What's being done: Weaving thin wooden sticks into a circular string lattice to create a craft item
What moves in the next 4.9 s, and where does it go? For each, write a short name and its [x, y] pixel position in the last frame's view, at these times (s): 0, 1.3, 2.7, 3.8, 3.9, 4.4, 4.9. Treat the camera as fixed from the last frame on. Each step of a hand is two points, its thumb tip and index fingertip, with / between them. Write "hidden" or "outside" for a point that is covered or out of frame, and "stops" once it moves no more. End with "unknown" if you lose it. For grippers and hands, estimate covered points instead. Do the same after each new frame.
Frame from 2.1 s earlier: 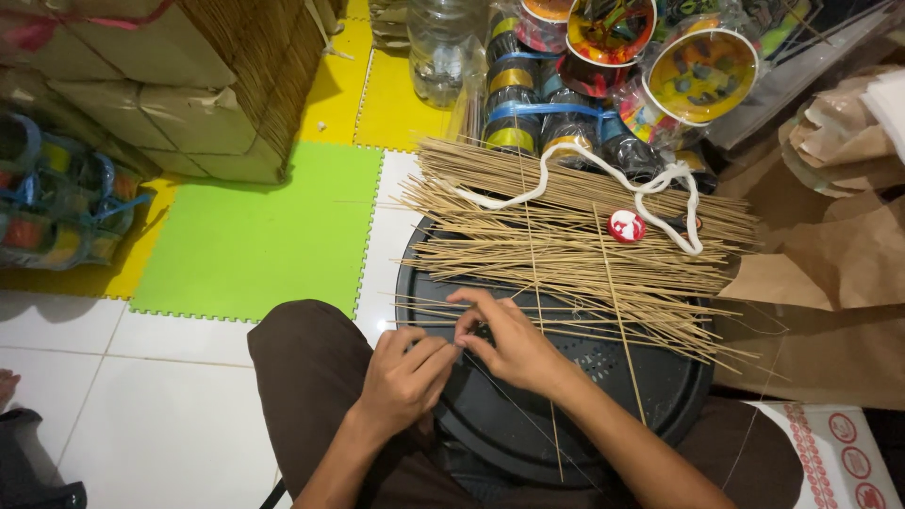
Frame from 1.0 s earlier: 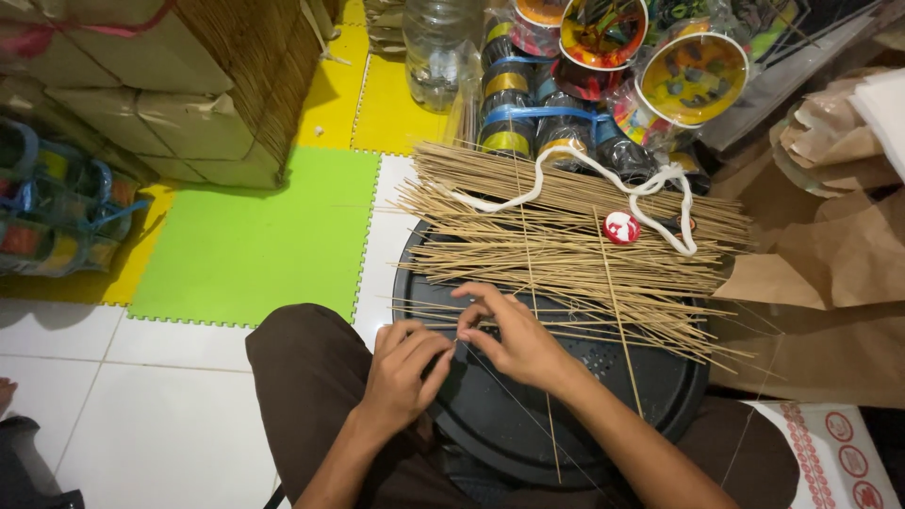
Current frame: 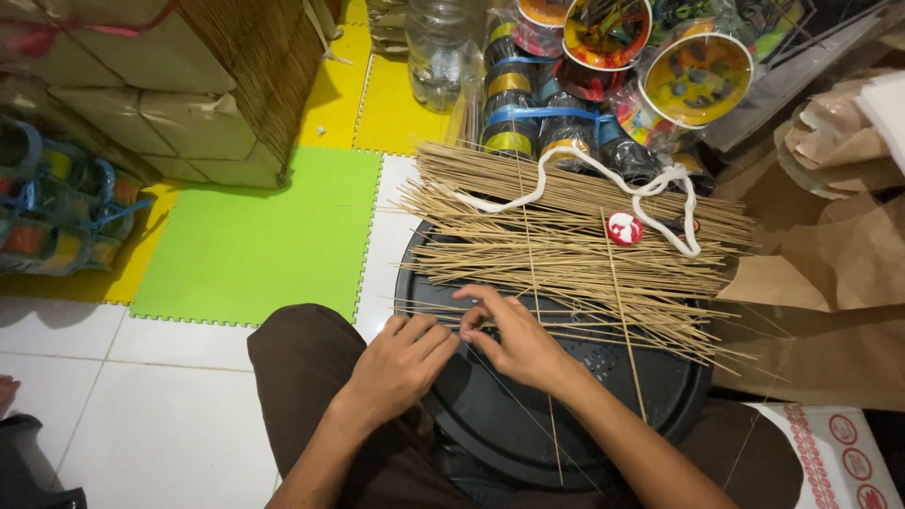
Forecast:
left hand: [451, 347]/[449, 344] [452, 333]/[455, 336] [447, 343]/[449, 325] [455, 338]/[457, 333] [454, 338]/[457, 333] [456, 344]/[455, 342] [447, 336]/[453, 329]

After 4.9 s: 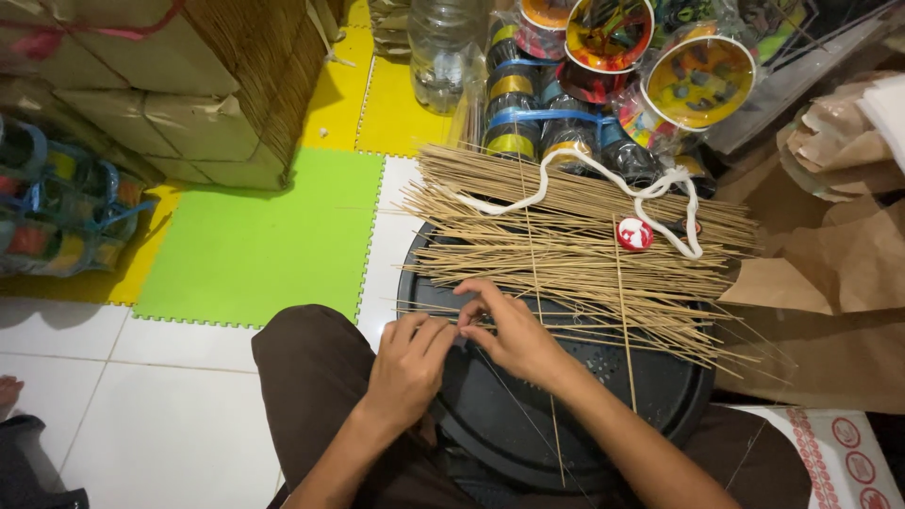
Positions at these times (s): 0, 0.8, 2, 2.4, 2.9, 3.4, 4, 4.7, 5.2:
right hand: [463, 331]/[456, 294] [462, 330]/[457, 290] [464, 328]/[459, 286] [462, 325]/[459, 284] [465, 327]/[460, 283] [473, 326]/[457, 293] [467, 323]/[461, 325] [471, 316]/[463, 313] [471, 317]/[462, 314]

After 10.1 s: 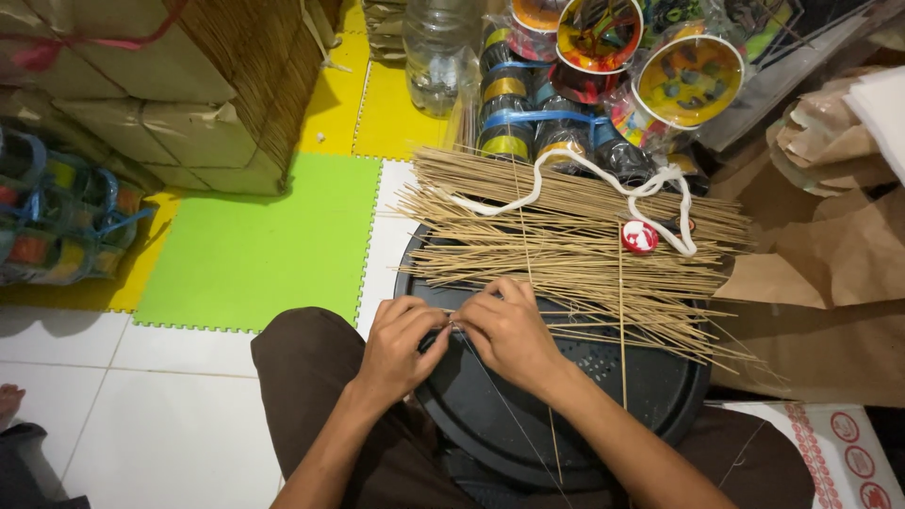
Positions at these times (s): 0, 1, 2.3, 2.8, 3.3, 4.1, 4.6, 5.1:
right hand: [461, 323]/[460, 328] [460, 322]/[458, 324] [463, 314]/[453, 311] stops

